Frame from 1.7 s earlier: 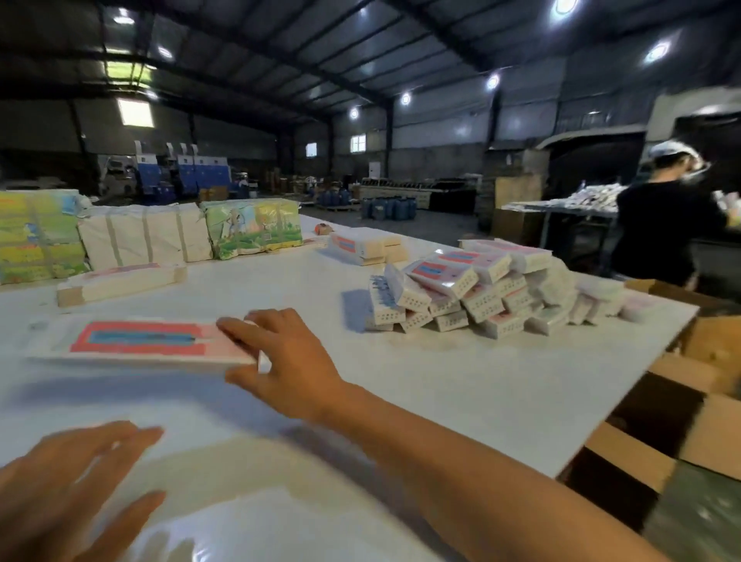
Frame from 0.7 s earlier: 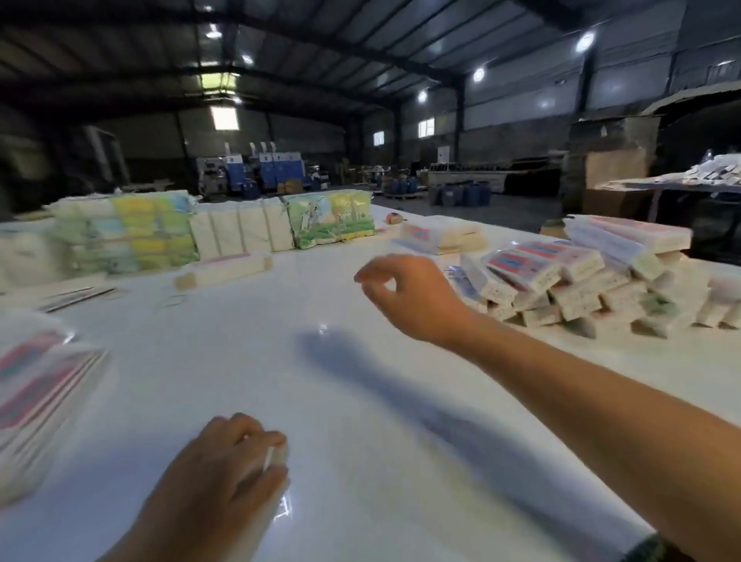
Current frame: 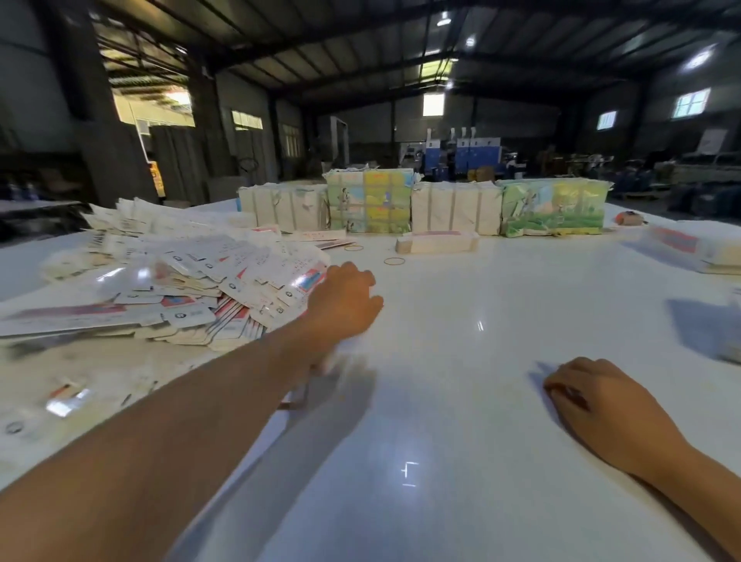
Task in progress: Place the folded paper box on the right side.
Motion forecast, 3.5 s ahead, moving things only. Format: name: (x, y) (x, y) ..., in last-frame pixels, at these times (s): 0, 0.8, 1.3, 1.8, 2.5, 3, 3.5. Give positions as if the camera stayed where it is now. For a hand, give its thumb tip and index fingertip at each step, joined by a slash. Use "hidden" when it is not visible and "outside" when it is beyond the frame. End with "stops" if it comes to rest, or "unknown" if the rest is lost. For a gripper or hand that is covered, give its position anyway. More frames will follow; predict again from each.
white and pink toothbrush box: (329, 292) (352, 264) (496, 390) (487, 368) (498, 378) (503, 385) (517, 386)
left hand: (379, 292)/(370, 281) (375, 291)/(338, 249) (495, 442)/(488, 355) (489, 410)/(485, 352) (506, 404)/(479, 362) (530, 421)/(485, 372) (556, 417)/(507, 354)
right hand: (550, 391)/(557, 412) (554, 388)/(560, 408) (608, 365)/(585, 368) (586, 354)/(569, 358) (579, 352)/(577, 335) (575, 359)/(555, 359) (572, 352)/(557, 369)

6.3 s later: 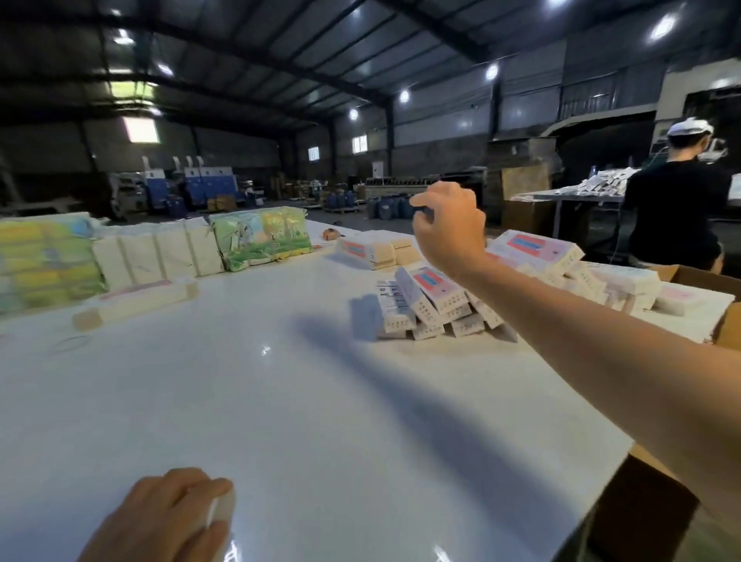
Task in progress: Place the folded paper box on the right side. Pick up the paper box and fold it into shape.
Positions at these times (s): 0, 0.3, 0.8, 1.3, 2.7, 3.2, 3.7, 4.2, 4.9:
white and pink toothbrush box: outside outside outside outside (126, 478) (116, 489) (144, 493) (144, 475) (131, 495)
left hand: (227, 485)/(222, 467) (207, 522)/(233, 482) outside outside (155, 480)/(118, 421) (150, 500)/(119, 426) (176, 518)/(130, 470) (175, 502)/(127, 457) (169, 524)/(120, 470)
right hand: (422, 208)/(410, 199) (223, 452)/(224, 458) (225, 468)/(219, 481) (224, 472)/(219, 485) (267, 384)/(252, 396) (234, 409)/(210, 394) (250, 415)/(218, 420) (233, 397)/(267, 339) (238, 403)/(205, 431)

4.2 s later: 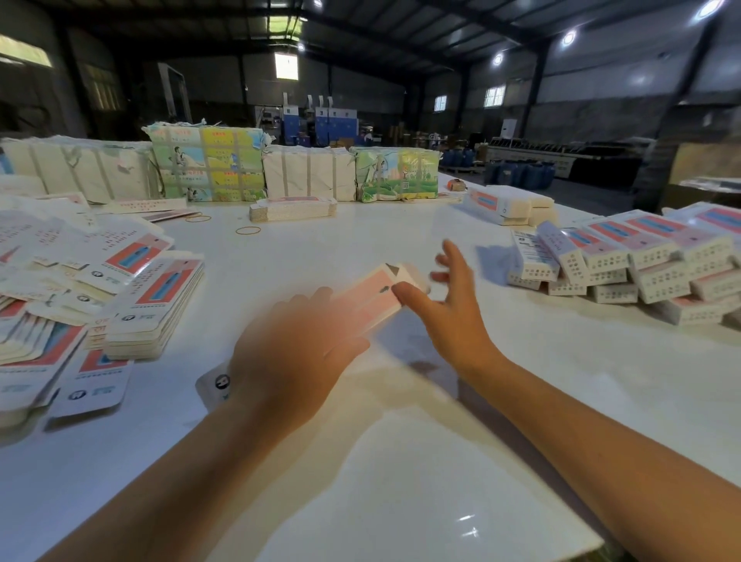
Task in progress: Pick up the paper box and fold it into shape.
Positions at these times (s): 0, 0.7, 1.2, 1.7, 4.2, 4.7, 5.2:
white and pink toothbrush box: (345, 313) (339, 322) (349, 324) (354, 327) outside hidden hidden
white and pink toothbrush box: (159, 290) (159, 290) (159, 290) (159, 290) (159, 290) (159, 290) (170, 267)
left hand: (361, 340)/(323, 302) (352, 355)/(318, 311) (362, 358)/(326, 308) (367, 354)/(325, 308) (379, 365)/(373, 352) (350, 355)/(356, 339) (202, 287)/(168, 274)
right hand: (399, 284)/(428, 247) (404, 289)/(380, 301) (414, 291)/(393, 305) (409, 284)/(391, 283) (616, 159)/(603, 135) (379, 336)/(379, 347) (384, 346)/(381, 353)

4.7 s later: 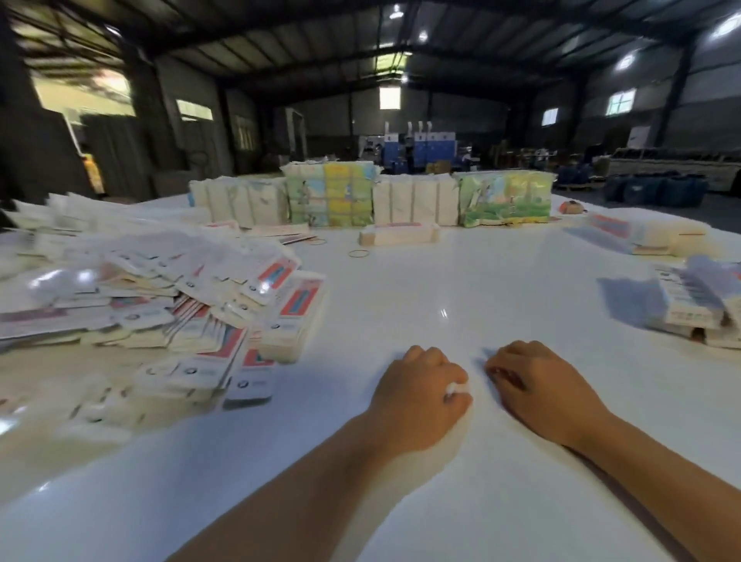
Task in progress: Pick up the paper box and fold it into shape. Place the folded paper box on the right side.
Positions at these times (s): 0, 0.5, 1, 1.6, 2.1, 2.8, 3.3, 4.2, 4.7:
white and pink toothbrush box: (295, 305) (306, 286) (314, 268) (453, 365) (452, 365) (447, 359) (455, 361) (450, 363) (456, 361)
left hand: (462, 384)/(466, 369) (328, 304)/(302, 291) (328, 285)/(303, 265) (441, 393)/(449, 322) (484, 391)/(446, 324) (481, 379)/(441, 329) (491, 383)/(446, 337) (490, 372)/(447, 332) (495, 374)/(455, 326)
right hand: (491, 369)/(490, 380) (495, 379)/(492, 386) (501, 375)/(498, 390) (546, 344)/(526, 342) (518, 351)/(504, 347) (509, 341)/(512, 305) (515, 343)/(500, 342) (514, 325)/(486, 342) (535, 335)/(504, 348)

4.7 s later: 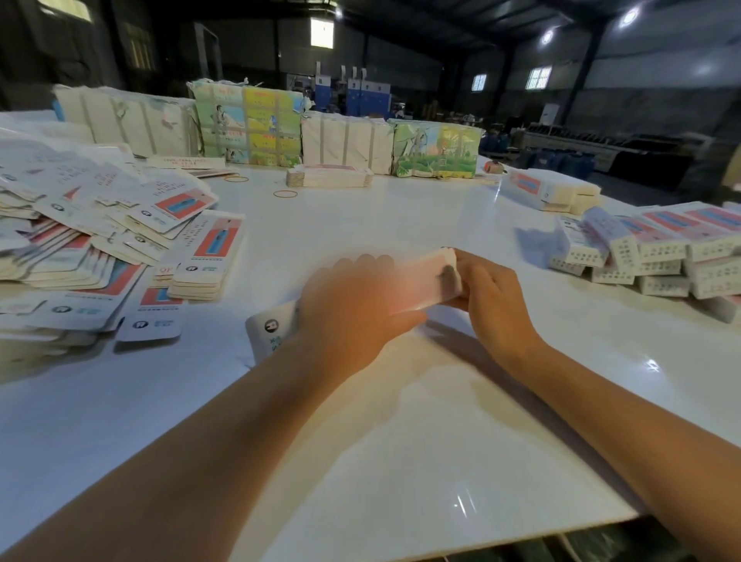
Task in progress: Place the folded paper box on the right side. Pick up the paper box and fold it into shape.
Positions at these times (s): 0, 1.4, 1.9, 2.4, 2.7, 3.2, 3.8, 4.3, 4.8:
white and pink toothbrush box: (388, 290) (357, 292) outside (723, 211) stops
white and pink toothbrush box: (213, 243) (213, 243) (213, 243) (213, 243) (213, 243) (213, 243) (218, 228) (363, 280) (368, 291)
white and pink toothbrush box: hidden hidden hidden hidden hidden hidden hidden (370, 301) (376, 283)
left hand: (425, 303)/(388, 258) (376, 328)/(364, 282) unknown
right hand: (463, 266)/(434, 278) (422, 318)/(411, 256) outside (661, 142)/(654, 125) (407, 298)/(406, 303) (401, 295)/(403, 304) (402, 295)/(404, 303) (451, 257)/(447, 259) (429, 272)/(420, 264)

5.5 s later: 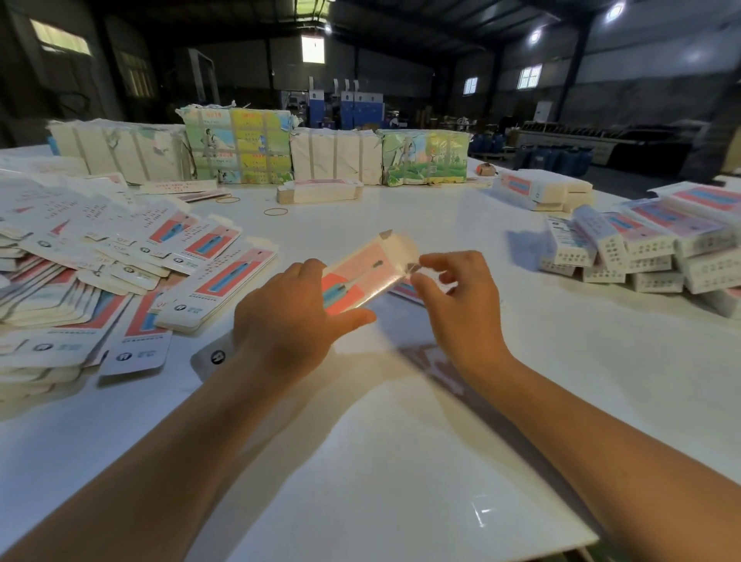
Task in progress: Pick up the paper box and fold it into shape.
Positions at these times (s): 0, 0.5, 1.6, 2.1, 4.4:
white and pink toothbrush box: (338, 292) (344, 312) (350, 313) (352, 311) outside
left hand: (371, 311)/(323, 282) (379, 324)/(338, 284) (384, 321)/(346, 275) (389, 319)/(346, 269) unknown
right hand: (413, 272)/(415, 258) (402, 285)/(392, 278) (414, 276)/(391, 277) (422, 276)/(400, 284) outside

